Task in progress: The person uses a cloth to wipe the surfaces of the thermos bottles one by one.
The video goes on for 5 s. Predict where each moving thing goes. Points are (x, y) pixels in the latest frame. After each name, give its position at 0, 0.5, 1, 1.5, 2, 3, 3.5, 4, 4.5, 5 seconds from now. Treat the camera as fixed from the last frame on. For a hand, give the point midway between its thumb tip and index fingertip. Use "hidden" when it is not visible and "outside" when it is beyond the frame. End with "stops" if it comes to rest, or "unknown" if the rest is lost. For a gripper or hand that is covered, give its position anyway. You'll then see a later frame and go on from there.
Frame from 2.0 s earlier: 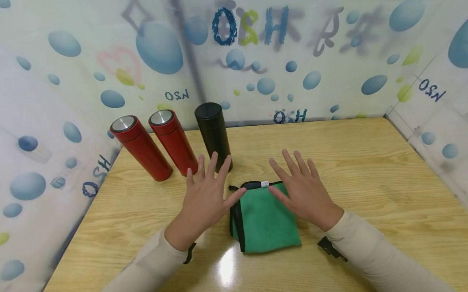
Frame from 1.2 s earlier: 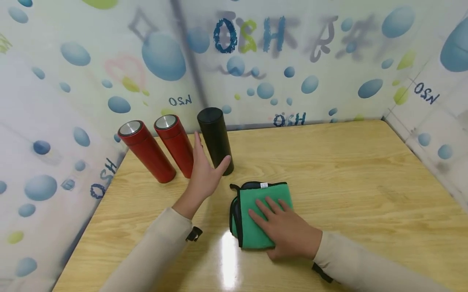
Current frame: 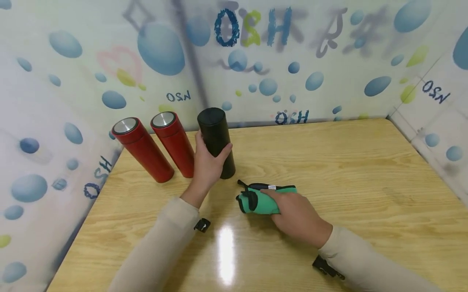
black thermos bottle: (217, 144) (238, 160) (258, 174) (259, 178) stops
green cloth with black trim: (266, 200) (285, 178) (295, 174) (292, 182) (291, 187) (293, 186) (294, 186) stops
left hand: (216, 134) (235, 150) (256, 167) (259, 176) stops
right hand: (263, 201) (282, 178) (287, 179) (277, 193) (273, 193) (277, 186) (283, 183) (281, 186) (283, 185) (285, 185)

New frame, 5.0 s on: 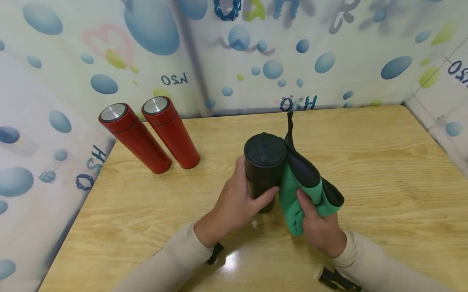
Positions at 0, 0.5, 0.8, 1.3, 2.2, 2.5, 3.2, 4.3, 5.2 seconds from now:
green cloth with black trim: (306, 190) (305, 190) (303, 190) (302, 191) (301, 191) (301, 188) (300, 188) (301, 190) (295, 188)
left hand: (262, 172) (263, 174) (262, 174) (261, 174) (258, 167) (260, 166) (263, 170) (260, 170) (253, 163)
right hand: (292, 182) (292, 182) (290, 183) (289, 182) (287, 183) (288, 182) (286, 181) (285, 184) (280, 186)

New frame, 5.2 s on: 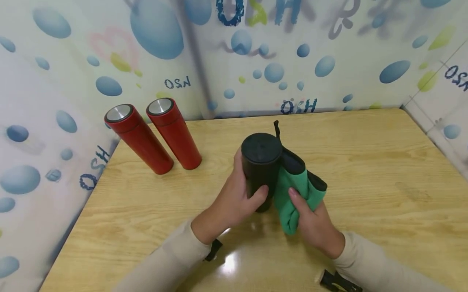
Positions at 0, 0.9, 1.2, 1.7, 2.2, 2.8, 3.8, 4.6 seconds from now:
green cloth with black trim: (297, 187) (294, 189) (294, 190) (301, 192) (297, 195) (298, 195) (292, 197) (300, 191)
left hand: (255, 163) (258, 162) (258, 163) (260, 165) (258, 166) (257, 165) (247, 157) (255, 161)
right hand: (282, 185) (278, 185) (279, 185) (289, 190) (285, 193) (288, 193) (279, 194) (289, 187)

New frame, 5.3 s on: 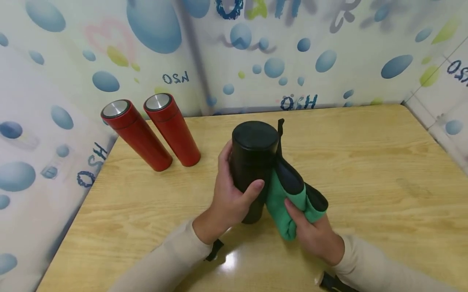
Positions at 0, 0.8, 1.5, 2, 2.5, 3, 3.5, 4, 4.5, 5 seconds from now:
black thermos bottle: (253, 172) (268, 177) (252, 172) (258, 174) (259, 176) (245, 167) (257, 176) (266, 174) (256, 168) (257, 169)
green cloth with black trim: (292, 195) (307, 186) (291, 200) (298, 198) (299, 196) (284, 202) (296, 200) (305, 192) (292, 199) (292, 201)
left hand: (245, 157) (257, 163) (241, 159) (254, 165) (253, 162) (240, 155) (247, 160) (255, 163) (245, 155) (252, 155)
right hand: (278, 193) (296, 184) (279, 196) (283, 196) (284, 194) (271, 198) (282, 193) (290, 188) (280, 193) (281, 194)

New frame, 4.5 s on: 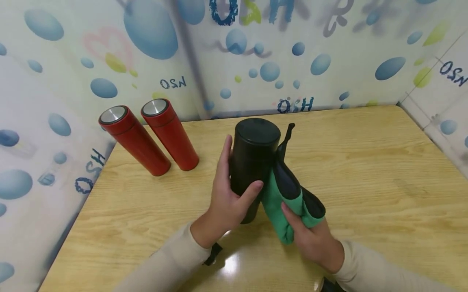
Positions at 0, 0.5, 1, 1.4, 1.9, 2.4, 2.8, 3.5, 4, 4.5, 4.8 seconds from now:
black thermos bottle: (252, 170) (253, 171) (261, 174) (259, 176) (254, 171) (259, 173) (264, 172) (254, 167) (258, 170) (262, 172) (260, 173)
green cloth with black trim: (289, 200) (289, 202) (300, 198) (297, 198) (291, 201) (297, 200) (301, 195) (290, 203) (295, 201) (297, 196) (300, 185)
left hand: (241, 158) (248, 158) (249, 160) (247, 161) (243, 159) (245, 160) (249, 161) (243, 159) (251, 160) (255, 161) (260, 163)
right hand: (277, 195) (278, 196) (285, 190) (282, 193) (279, 197) (282, 194) (288, 190) (280, 197) (282, 195) (285, 190) (289, 181)

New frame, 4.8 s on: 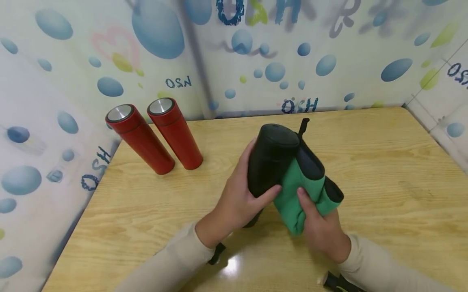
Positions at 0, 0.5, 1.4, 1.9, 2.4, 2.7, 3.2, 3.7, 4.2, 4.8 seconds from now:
black thermos bottle: (265, 173) (252, 177) (243, 174) (242, 174) (244, 169) (239, 161) (216, 167) (225, 176) (226, 174) (226, 172)
green cloth with black trim: (306, 185) (309, 171) (309, 177) (307, 177) (310, 176) (292, 186) (280, 196) (277, 203) (277, 202) (279, 199)
left hand: (265, 163) (263, 167) (254, 170) (255, 167) (253, 160) (243, 149) (226, 163) (241, 174) (241, 175) (240, 170)
right hand: (294, 181) (303, 171) (300, 175) (299, 175) (303, 173) (291, 177) (281, 180) (278, 184) stops

